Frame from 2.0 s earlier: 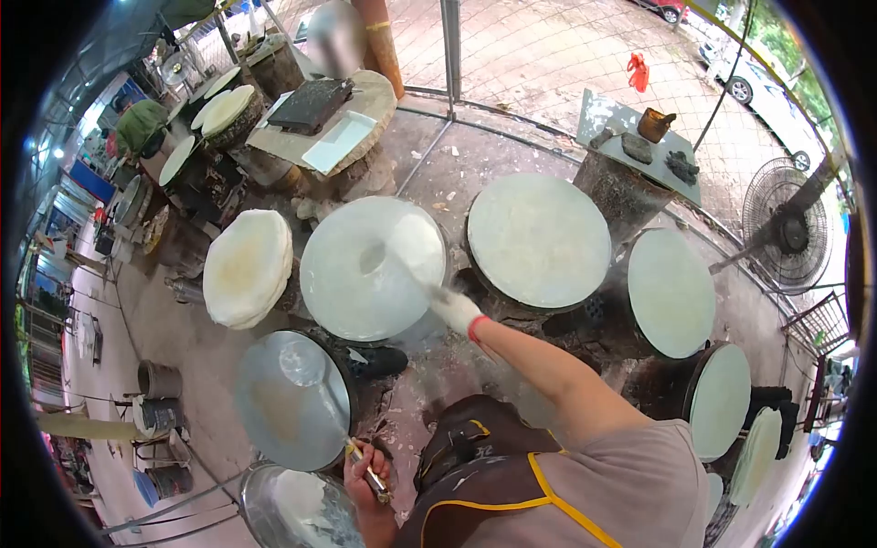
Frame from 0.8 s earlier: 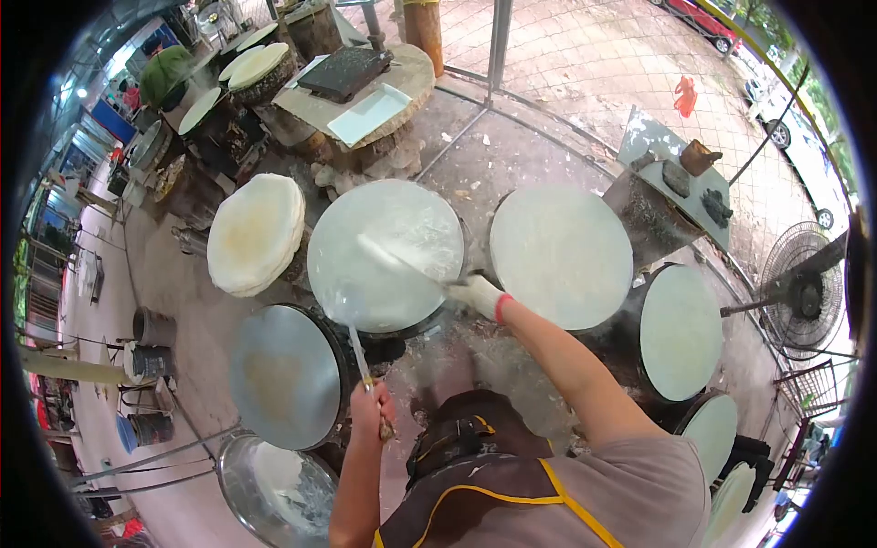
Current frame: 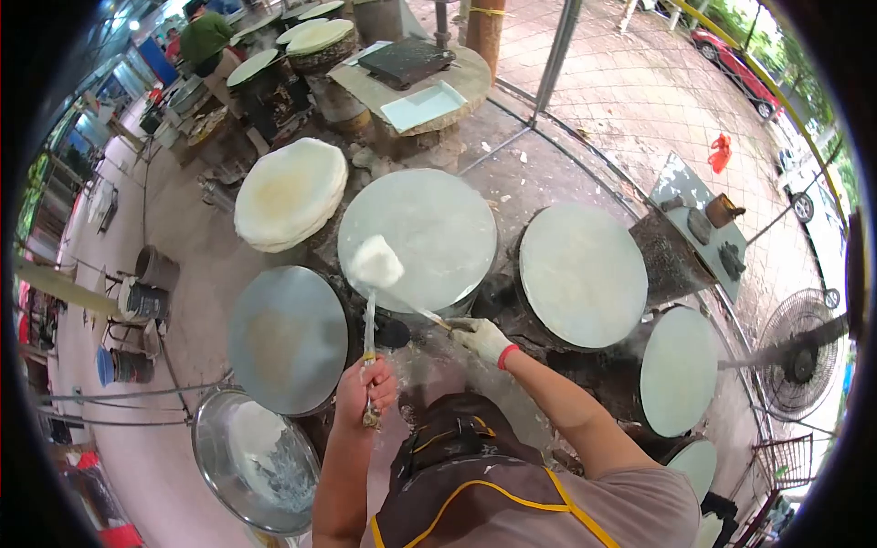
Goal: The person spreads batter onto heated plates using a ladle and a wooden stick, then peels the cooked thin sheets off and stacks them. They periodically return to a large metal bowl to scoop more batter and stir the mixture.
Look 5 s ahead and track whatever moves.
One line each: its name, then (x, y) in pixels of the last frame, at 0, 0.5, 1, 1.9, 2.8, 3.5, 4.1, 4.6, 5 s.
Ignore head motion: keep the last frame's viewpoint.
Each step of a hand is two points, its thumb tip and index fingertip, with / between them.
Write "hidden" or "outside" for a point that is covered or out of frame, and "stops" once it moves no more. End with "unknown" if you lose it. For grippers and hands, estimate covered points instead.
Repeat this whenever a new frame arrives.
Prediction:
long-handled metal ladle: (370, 322) (270, 330) (252, 324) (226, 348) (232, 402) (243, 473) (269, 494) (264, 503) (259, 528)
flat wooden spreading stick: (425, 314) (383, 320) (310, 327) (272, 333) (279, 312) (277, 331) (282, 323) (309, 381) (287, 429)
left hand: (372, 360)/(377, 359) (305, 382)/(299, 378) (259, 366)/(252, 357) (229, 400)/(221, 376) (249, 457)/(234, 437) (275, 488)/(271, 484) (297, 506)/(296, 501) (289, 521)/(289, 515) (275, 546)/(279, 542)
right hand: (458, 330)/(452, 319) (396, 342)/(394, 327) (318, 355)/(325, 347) (284, 354)/(292, 345) (292, 324)/(294, 325) (286, 333)/(287, 336) (288, 321)/(293, 324) (328, 385)/(331, 384) (295, 444)/(298, 437)

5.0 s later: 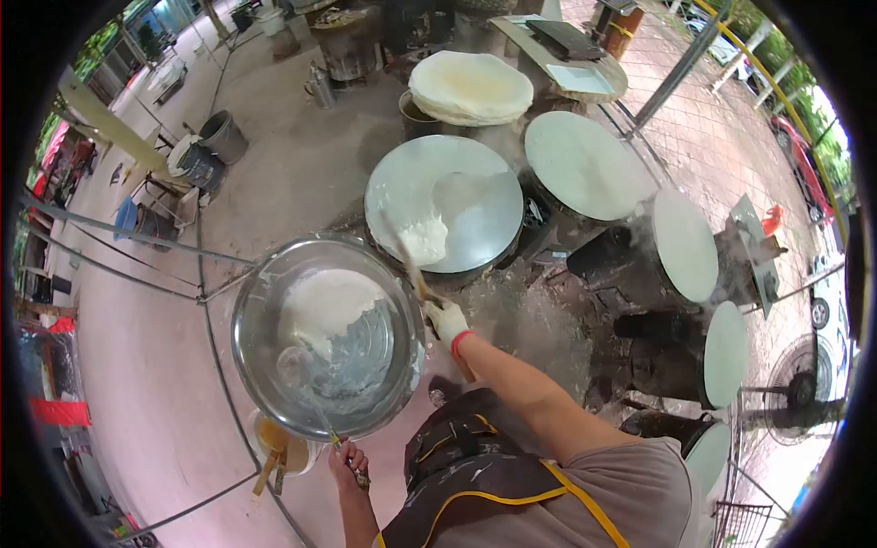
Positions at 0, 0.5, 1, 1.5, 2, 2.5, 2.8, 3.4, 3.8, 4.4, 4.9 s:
long-handled metal ladle: (322, 415) (314, 411) (353, 395) (461, 336) (452, 323) (432, 320) (454, 310) (479, 317) (471, 275) (471, 321) (660, 390)
flat wooden spreading stick: (421, 288) (446, 297) (485, 282) (526, 240) (516, 187) (512, 226) (517, 212) (506, 199) (489, 262) (588, 305) (677, 513)
left hand: (338, 444)/(345, 439) (332, 453)/(341, 445) (371, 434)/(378, 426) (485, 388)/(486, 378) (482, 378)/(482, 369) (458, 375)/(454, 367) (477, 361)/(472, 354) (496, 343)/(495, 353) (486, 287)/(488, 294) (474, 355)/(468, 363) (640, 404)/(635, 413)
right hand: (427, 306)/(426, 302) (439, 309)/(444, 307) (496, 315)/(493, 313) (539, 260)/(534, 257) (526, 198)/(523, 192) (519, 243)/(516, 239) (528, 225)/(525, 221) (517, 212)/(512, 212) (510, 283)/(502, 282) (591, 341)/(588, 334) (678, 507)/(670, 510)

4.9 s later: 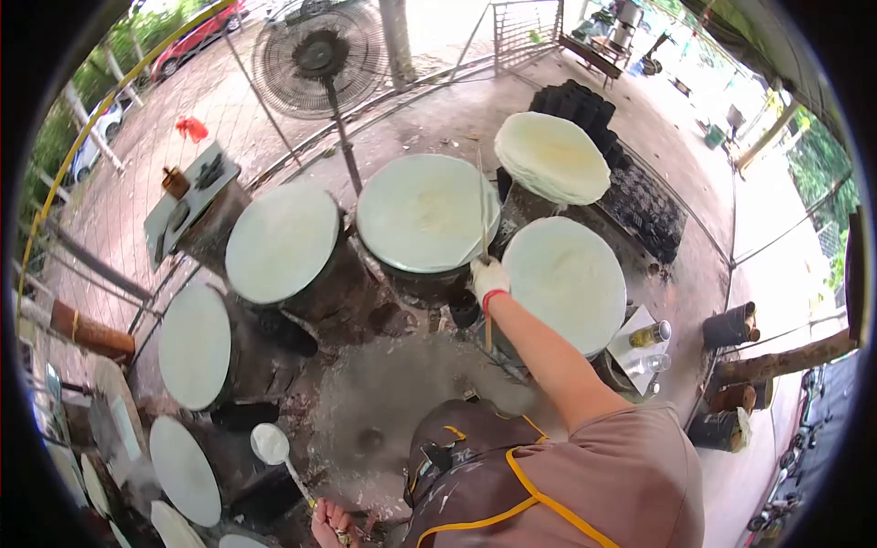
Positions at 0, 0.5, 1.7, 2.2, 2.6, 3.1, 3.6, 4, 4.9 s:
long-handled metal ladle: (296, 479) (357, 377) (395, 380) (376, 392) (381, 394) (393, 370) (391, 370) (371, 439) outside
flat wooden spreading stick: (485, 247) (481, 190) (613, 354) (624, 305) (671, 198) (629, 59) (548, 164) (536, 169) outside
thin round cooked sheet: (428, 212) (432, 197) (575, 289) (566, 278) (610, 235) (610, 126) (556, 156) stops
thin round cooked sheet: (563, 285) (563, 285) hidden (561, 285) (610, 241) (615, 128) hidden hidden hidden
left hand: (317, 503)/(324, 518) (369, 409)/(370, 423) (389, 402)/(390, 411) (372, 414)/(372, 423) (380, 416)/(379, 423) (400, 388)/(402, 398) (403, 391)/(408, 405) (410, 455)/(420, 465) outside
right hand: (473, 258)/(482, 258) (472, 187)/(471, 194) (612, 347)/(609, 352) (614, 296)/(613, 295) (649, 210)/(650, 203) (630, 73)/(627, 68) (564, 166)/(560, 165) (519, 176)/(514, 162) outside

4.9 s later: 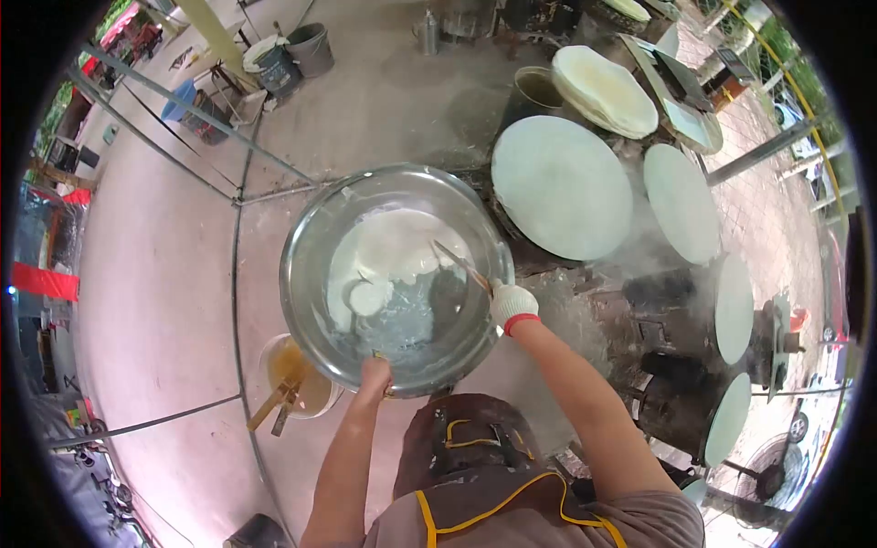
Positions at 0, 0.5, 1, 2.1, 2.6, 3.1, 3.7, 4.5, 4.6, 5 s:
long-handled metal ladle: (373, 336) (369, 292) (376, 256) (386, 320) (613, 455) outside outside outside outside outside
flat wooden spreading stick: (480, 278) (459, 278) (447, 250) (519, 305) (635, 458) outside outside outside outside outside
left hand: (385, 359)/(387, 367) (386, 324)/(379, 323) (388, 303)/(385, 308) (389, 400)/(381, 415) (582, 478)/(574, 483) outside outside outside outside (643, 547)/outside
right hand: (495, 293)/(498, 290) (471, 295)/(473, 288) (470, 272)/(467, 254) (552, 367)/(552, 334) (616, 488)/(630, 472) outside outside outside outside outside

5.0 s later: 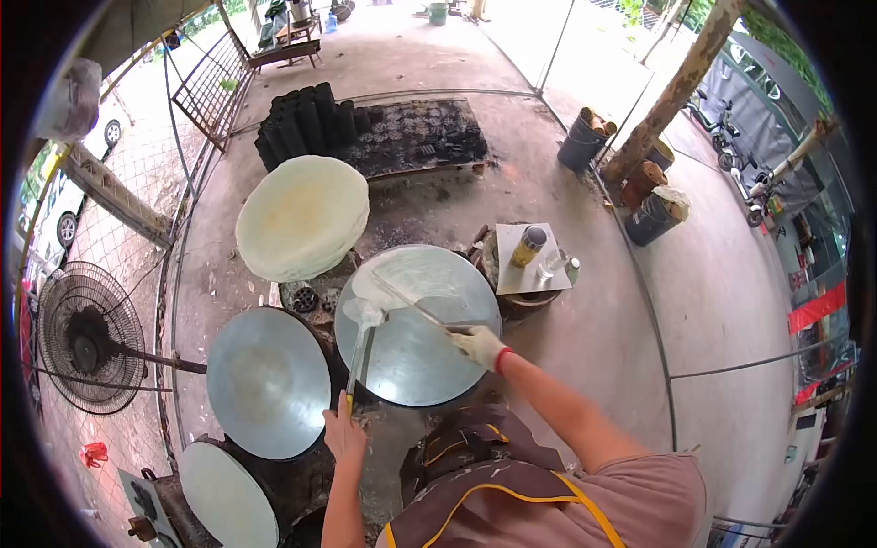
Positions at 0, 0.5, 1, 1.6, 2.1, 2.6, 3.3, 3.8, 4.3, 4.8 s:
long-handled metal ladle: (358, 356) (338, 391) (343, 406) (403, 418) (435, 427) (426, 443) (358, 541) (391, 547) (484, 498) (499, 467)
flat wooden spreading stick: (434, 319) (463, 296) (419, 328) (449, 271) (453, 333) (485, 355) (435, 428) (465, 425) (508, 367) (511, 322)
left hand: (350, 423)/(340, 394) (365, 442)/(360, 439) (391, 439)/(386, 439) (449, 461)/(435, 460) (480, 469)/(465, 467) (462, 488)/(448, 483) outside outside (524, 519)/(518, 511) (539, 492)/(536, 485)
right hand: (453, 338)/(447, 336) (469, 308)/(466, 301) (448, 335)/(446, 339) (460, 287)/(459, 291) (471, 331)/(467, 334) (507, 367)/(498, 365) (435, 436)/(437, 428) (469, 437)/(466, 433) (523, 380)/(522, 376) (526, 335)/(524, 327)

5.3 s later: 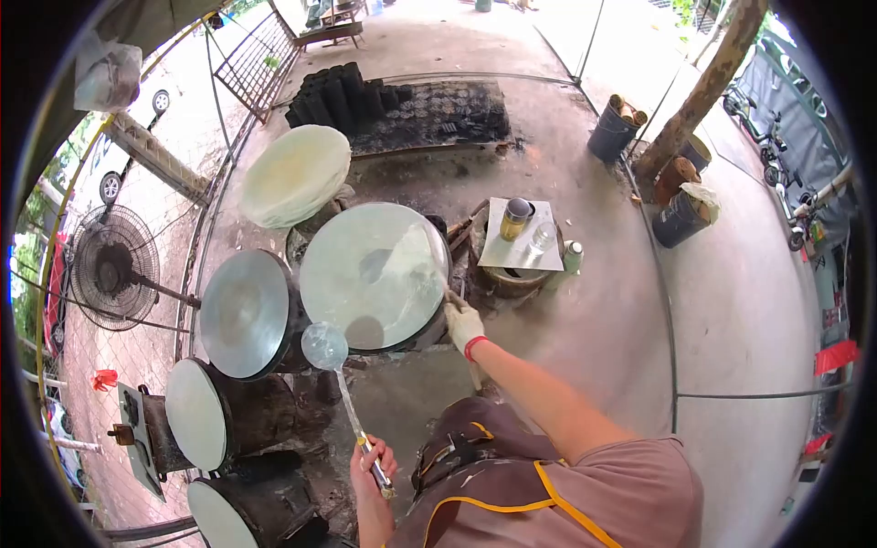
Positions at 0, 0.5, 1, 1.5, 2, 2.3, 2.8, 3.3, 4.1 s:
long-handled metal ladle: (347, 401) (373, 390) (365, 373) (357, 343) (281, 358) (228, 303) (218, 291) (201, 305) (187, 354)
flat wooden spreading stick: (451, 296) (431, 270) (416, 284) (429, 308) (404, 308) (304, 304) (262, 305) (272, 317) (225, 312)
left hand: (375, 448)/(371, 440) (393, 430)/(395, 425) (391, 402)/(387, 407) (372, 374)/(374, 380) (302, 390)/(304, 389) (245, 340)/(243, 339) (220, 328)/(218, 322) (201, 346)/(194, 327) (188, 397)/(182, 377)
right hand: (445, 306)/(443, 297) (439, 278)/(437, 272) (442, 294)/(437, 293) (449, 319)/(443, 314) (411, 320)/(408, 314) (310, 319)/(313, 316) (266, 322)/(272, 317) (266, 319)/(272, 314) (230, 316)/(237, 317)

